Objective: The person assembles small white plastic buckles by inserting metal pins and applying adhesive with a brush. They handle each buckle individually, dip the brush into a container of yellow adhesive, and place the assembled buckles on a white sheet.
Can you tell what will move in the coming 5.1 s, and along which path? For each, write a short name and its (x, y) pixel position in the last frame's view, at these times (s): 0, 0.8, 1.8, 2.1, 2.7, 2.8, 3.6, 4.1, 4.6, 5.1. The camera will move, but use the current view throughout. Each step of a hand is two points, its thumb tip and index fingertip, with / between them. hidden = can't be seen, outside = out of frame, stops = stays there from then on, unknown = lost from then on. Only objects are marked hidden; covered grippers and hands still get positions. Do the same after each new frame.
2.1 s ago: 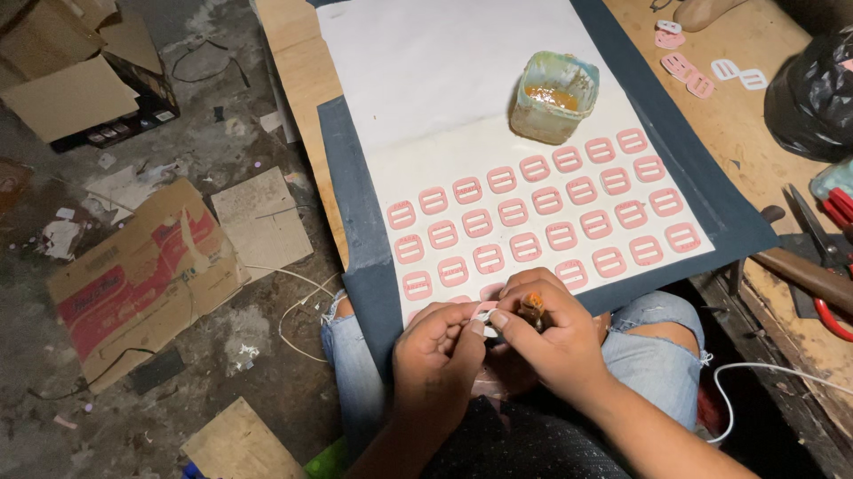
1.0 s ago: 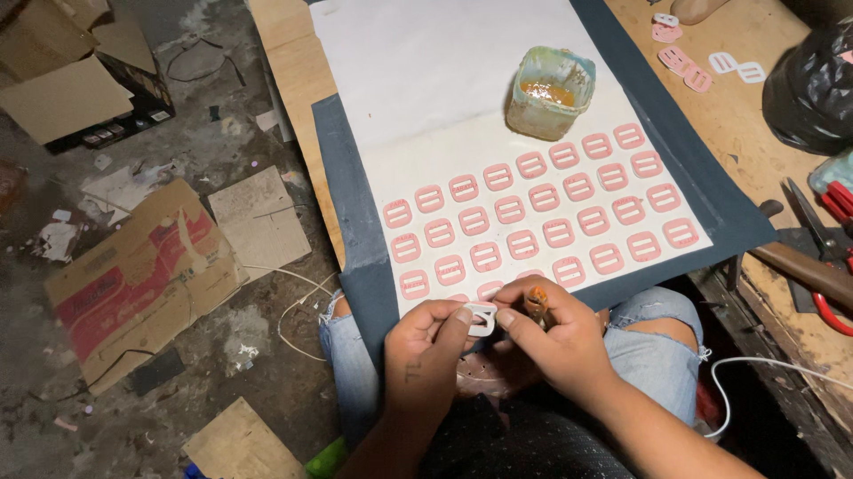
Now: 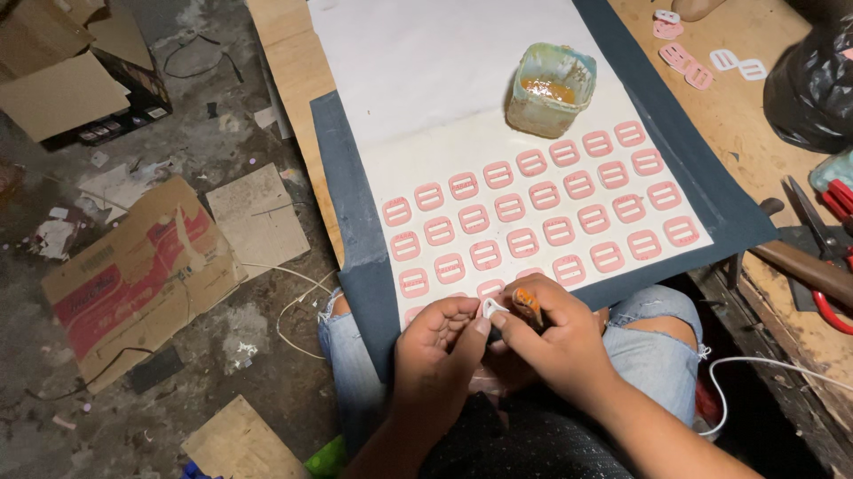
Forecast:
pink and white buckle: (489, 310) (461, 296) (467, 307) (458, 297) (469, 307) (470, 310) (471, 311) (479, 312) (493, 317) (495, 315)
orange-handled glue brush: (525, 306) (540, 338) (547, 344) (547, 357) (555, 341) (554, 336) (569, 330) (590, 324) (550, 315) (530, 320)
left hand: (478, 325)/(483, 311) (443, 302)/(452, 291) (453, 306)/(464, 297) (442, 304)/(456, 292) (454, 307)/(470, 299) (454, 310)/(469, 306) (456, 308)/(471, 306) (463, 313)/(474, 307) (477, 320)/(483, 315) (484, 324)/(490, 315)
right hand: (498, 317)/(503, 308) (518, 334)/(514, 308) (536, 362)/(526, 345) (534, 371)/(523, 355) (549, 354)/(537, 340) (545, 350)/(535, 335) (546, 337)/(548, 321) (549, 317)/(550, 302) (510, 319)/(514, 309) (501, 329)/(508, 314)

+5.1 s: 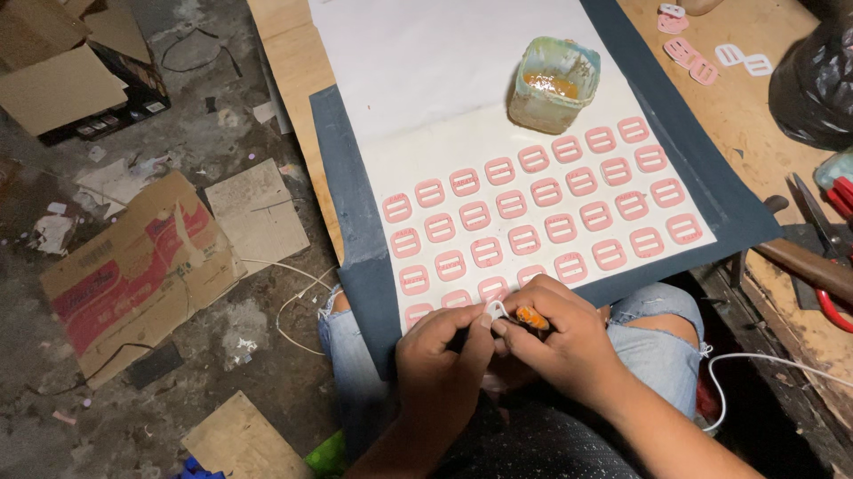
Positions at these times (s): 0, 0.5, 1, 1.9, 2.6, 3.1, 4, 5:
pink and white buckle: (496, 313) (501, 317) (489, 311) (488, 306) (491, 302) (498, 298) (497, 296) (475, 292)
orange-handled glue brush: (530, 318) (530, 318) (551, 312) (539, 305) (554, 300) (559, 302) (565, 296) (526, 257)
left hand: (484, 322)/(490, 312) (487, 328)/(486, 316) (475, 314)/(482, 303) (471, 312)/(475, 295) (468, 315)/(479, 289) (436, 297)/(468, 270) (474, 309)/(480, 287) (453, 305)/(451, 286)
right hand: (501, 327)/(509, 312) (511, 321)/(512, 315) (516, 328)/(516, 302) (506, 318)/(509, 320) (509, 317)/(515, 294) (512, 313)/(525, 292) (520, 307)/(523, 295) (523, 270)/(527, 247)

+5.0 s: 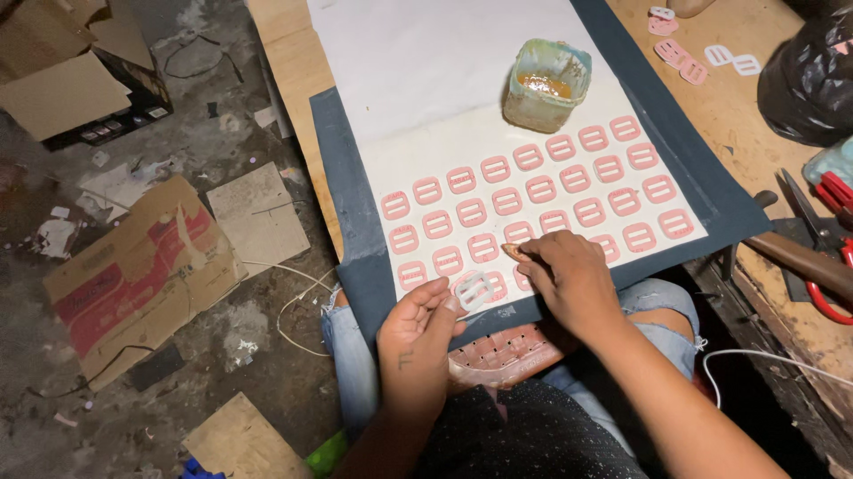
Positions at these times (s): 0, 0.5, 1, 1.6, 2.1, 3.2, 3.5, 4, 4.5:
pink and white buckle: (473, 290) (486, 302) (497, 315) (492, 318) (505, 328) (505, 333) (509, 339) (508, 321) (504, 321)
orange-handled glue brush: (522, 255) (560, 274) stops
left hand: (452, 303)/(450, 285) (467, 311)/(467, 294) (485, 328)/(482, 297) (482, 331)/(475, 301) (497, 346)/(487, 313) (496, 339)/(498, 324) (494, 340)/(497, 323) (492, 337)/(494, 313) (481, 326)/(489, 302)
right hand: (520, 268)/(523, 246) (507, 309)/(509, 294) (513, 337)/(521, 326) (519, 319)/(515, 303) (517, 328)/(513, 318) (524, 326)/(522, 310) (523, 323)/(521, 309) (526, 317)/(524, 302) (528, 316)/(527, 304)

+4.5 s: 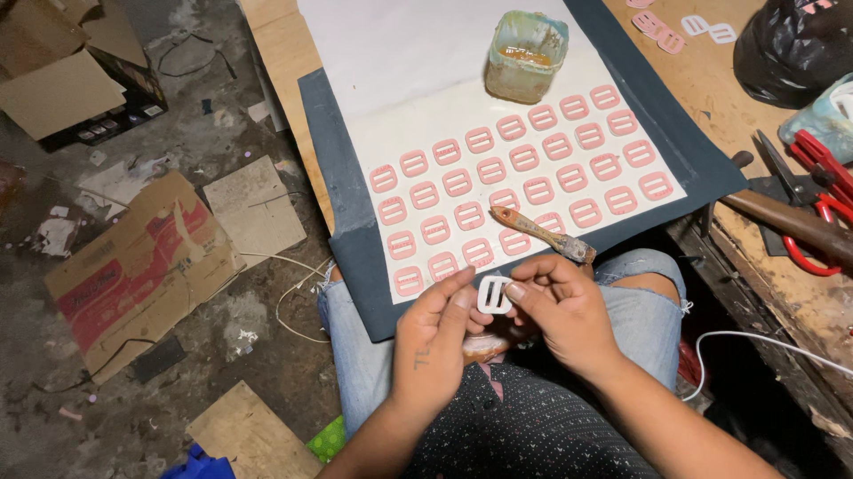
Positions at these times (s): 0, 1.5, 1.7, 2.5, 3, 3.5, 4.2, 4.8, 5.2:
pink and white buckle: (494, 294) (489, 290) (478, 287) (416, 245) (388, 152) (379, 158) stops
left hand: (472, 298)/(479, 276) (474, 304)/(466, 282) (466, 299)/(460, 279) (360, 243)/(356, 230) (376, 204)/(372, 182) (375, 208)/(377, 182) (374, 207)/(378, 183) (391, 197)/(384, 171) (398, 193)/(383, 166)
right hand: (518, 290)/(517, 279) (512, 291)/(511, 259) (503, 294)/(500, 276) (438, 256)/(437, 252) (410, 148)/(415, 138) (400, 155)/(411, 144) (401, 152)/(412, 143) (400, 155)/(413, 143) (402, 164)/(397, 158)

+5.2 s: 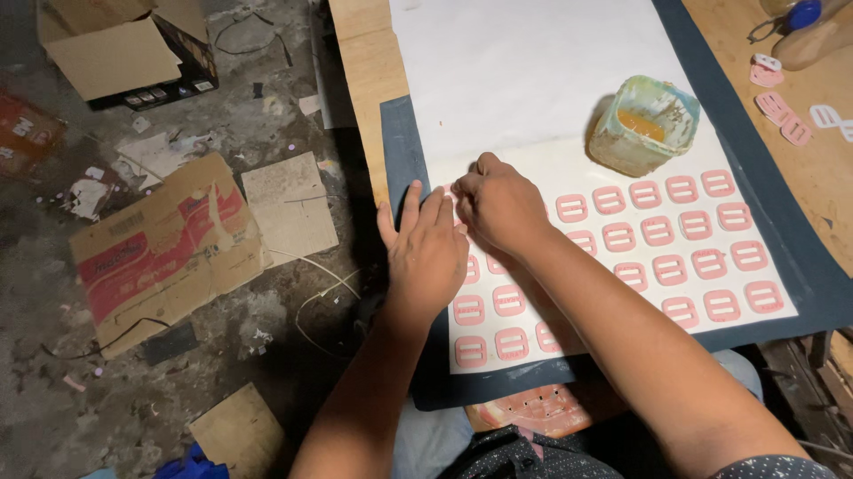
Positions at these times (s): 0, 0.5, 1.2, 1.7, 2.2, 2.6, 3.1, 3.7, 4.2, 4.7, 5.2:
orange-handled glue brush: (640, 330) (640, 330) (701, 336) outside (757, 284) stops
left hand: (458, 230)/(445, 198) (467, 229)/(445, 189) (450, 217)/(433, 182) (468, 245)/(456, 192) (512, 253)/(499, 202) (517, 261)/(509, 213) (534, 259)/(523, 206) (540, 267)/(546, 216) (543, 264)/(547, 217) stops
right hand: (464, 197)/(459, 189) (644, 266)/(640, 254) (642, 338)/(649, 326) (755, 268)/(748, 267) (707, 251)/(739, 238) (704, 145)/(726, 137) (558, 236)/(609, 197) (552, 251)/(561, 208) (586, 219)/(641, 184) (578, 223)/(636, 186) (581, 223)/(628, 183)

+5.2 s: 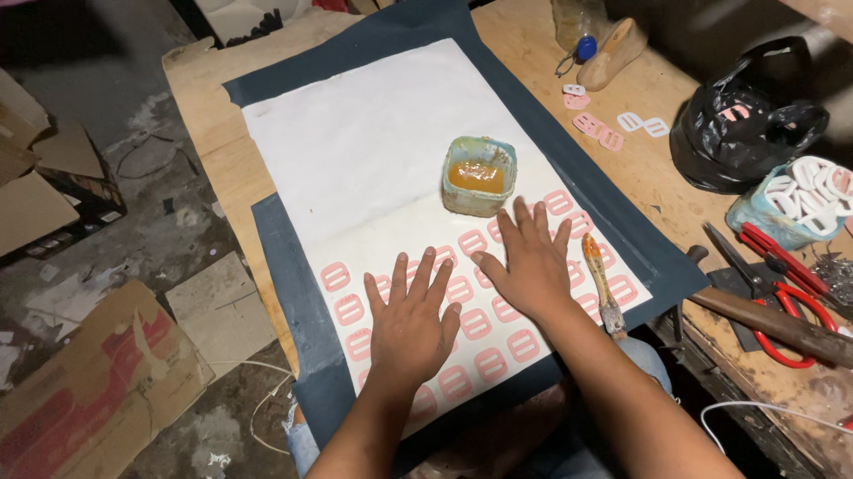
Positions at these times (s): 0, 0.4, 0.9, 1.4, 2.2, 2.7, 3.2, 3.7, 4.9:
bunch of pink and white buckle pieces: (605, 126) (601, 135) (629, 128) (626, 127) (612, 135) (594, 108) (584, 95) (604, 94) (487, 291)
left hand: (453, 308)/(446, 264) (454, 314)/(446, 263) (454, 323)/(445, 268) (455, 324)/(446, 271) (453, 324)/(446, 270) (454, 323)/(444, 274) (457, 327)/(445, 276) (457, 317)/(446, 272) (447, 286)/(447, 264)
right hand: (475, 259)/(505, 212) (597, 151)/(602, 138) (639, 130)/(653, 115) (623, 115)/(626, 114) (594, 147)/(607, 141) (575, 112)/(594, 104) (559, 106)/(591, 95) (586, 96)/(592, 97) (552, 303)/(567, 279)

